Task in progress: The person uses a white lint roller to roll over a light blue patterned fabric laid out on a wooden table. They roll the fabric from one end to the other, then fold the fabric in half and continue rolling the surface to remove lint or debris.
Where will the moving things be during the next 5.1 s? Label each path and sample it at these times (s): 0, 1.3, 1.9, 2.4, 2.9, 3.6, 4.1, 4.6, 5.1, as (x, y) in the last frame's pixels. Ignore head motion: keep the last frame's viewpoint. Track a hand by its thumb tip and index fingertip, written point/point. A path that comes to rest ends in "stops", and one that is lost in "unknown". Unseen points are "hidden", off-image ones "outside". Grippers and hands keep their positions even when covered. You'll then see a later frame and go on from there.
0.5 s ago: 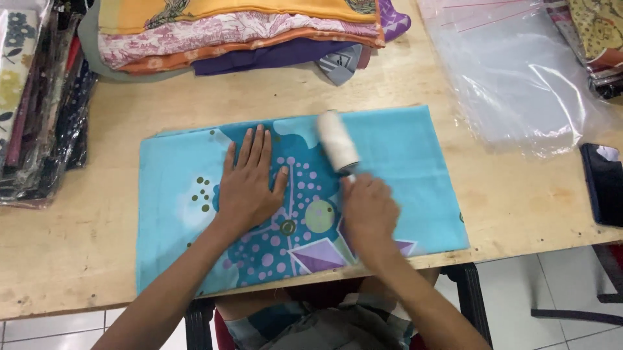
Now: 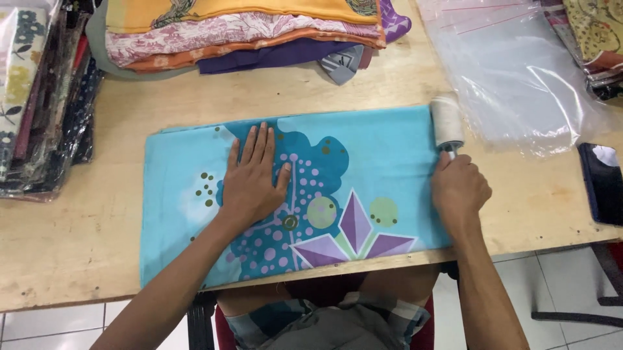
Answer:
white lint roller: (448, 126) (436, 130) (349, 178) (448, 157) (347, 231) (451, 205) (398, 222) (394, 226) (443, 222)
left hand: (289, 166)/(273, 132) (305, 183)/(285, 143) (322, 210)/(310, 164) (322, 209)/(310, 164) (335, 252)/(324, 192) (333, 256)/(323, 193) (337, 258)/(323, 194) stops
right hand: (444, 155)/(456, 171) (433, 162)/(443, 178) (356, 214)/(374, 229) (448, 189)/(452, 210) (360, 272)/(374, 280) (451, 242)/(457, 264) (402, 268)/(412, 266) (402, 270)/(411, 278) (441, 269)/(449, 268)

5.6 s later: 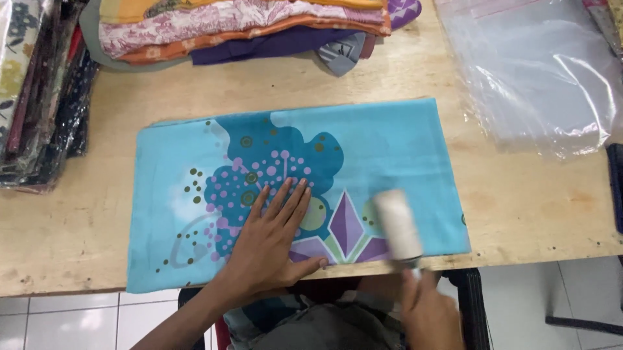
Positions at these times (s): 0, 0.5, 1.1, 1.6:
white lint roller: (399, 229) (476, 221) (349, 195) (451, 174)
left hand: (329, 261)/(312, 190) (324, 255)/(311, 190) (311, 200)/(289, 154) (310, 201)/(289, 155)
right hand: (408, 277)/(419, 279) (474, 259)/(471, 284) (358, 234)/(375, 250) (452, 210)/(458, 235)

